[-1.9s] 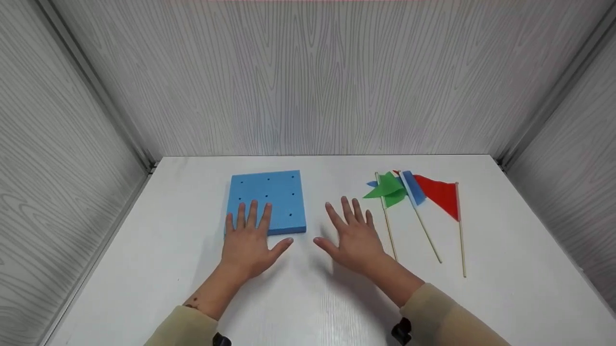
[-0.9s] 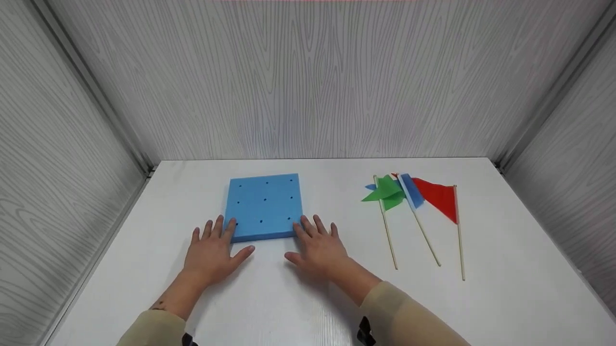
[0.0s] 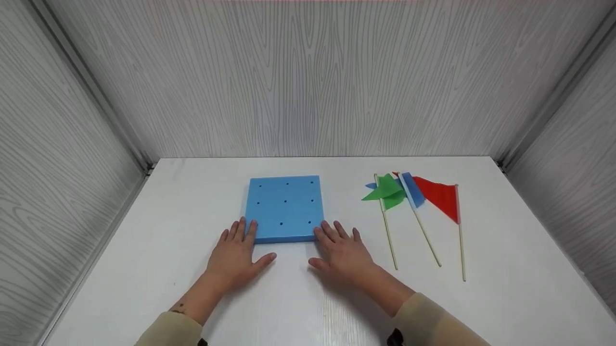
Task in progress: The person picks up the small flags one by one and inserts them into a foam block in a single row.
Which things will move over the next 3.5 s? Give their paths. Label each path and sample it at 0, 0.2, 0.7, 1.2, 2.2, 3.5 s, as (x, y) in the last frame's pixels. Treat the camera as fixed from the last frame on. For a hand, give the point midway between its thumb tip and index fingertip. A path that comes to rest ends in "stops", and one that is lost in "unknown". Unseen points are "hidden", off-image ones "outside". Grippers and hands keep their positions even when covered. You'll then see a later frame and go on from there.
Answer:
blue foam block: (285, 207) (292, 207) (310, 209) (324, 210) (328, 211) hidden
left hand: (260, 233) (267, 234) (286, 236) (300, 236) (296, 227) unknown

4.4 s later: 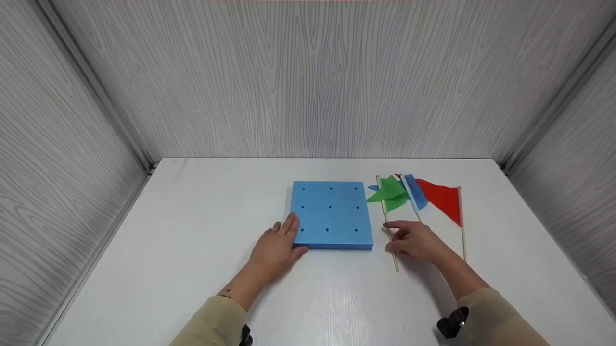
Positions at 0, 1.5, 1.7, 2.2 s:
green flag: (387, 200) (386, 198) (384, 198) (381, 188)

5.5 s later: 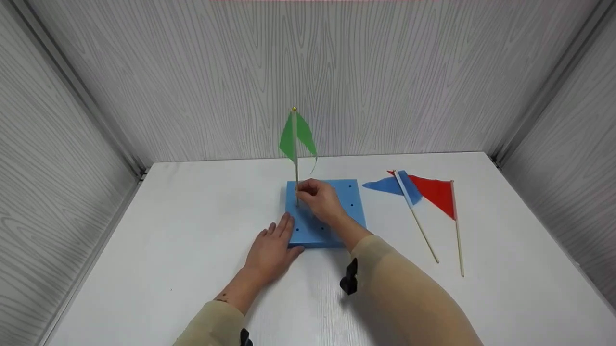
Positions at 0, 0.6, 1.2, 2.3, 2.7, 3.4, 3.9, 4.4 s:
right hand: (292, 187) (299, 184) (334, 179) (412, 208) (414, 217) (410, 222) stops

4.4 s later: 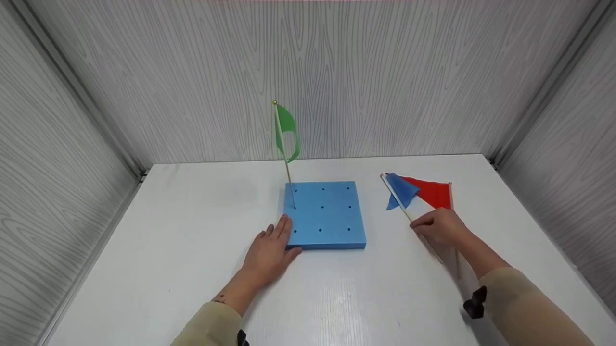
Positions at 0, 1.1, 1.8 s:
blue flag: (400, 196) (397, 190) (383, 170)
right hand: (408, 223) (407, 212) (395, 201)

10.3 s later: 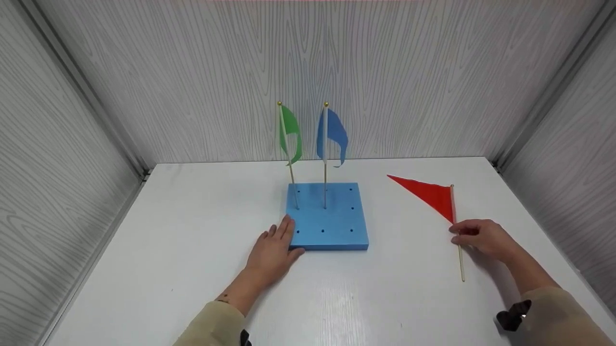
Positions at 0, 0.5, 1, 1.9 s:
red flag: hidden (432, 201) (432, 201) (409, 206)

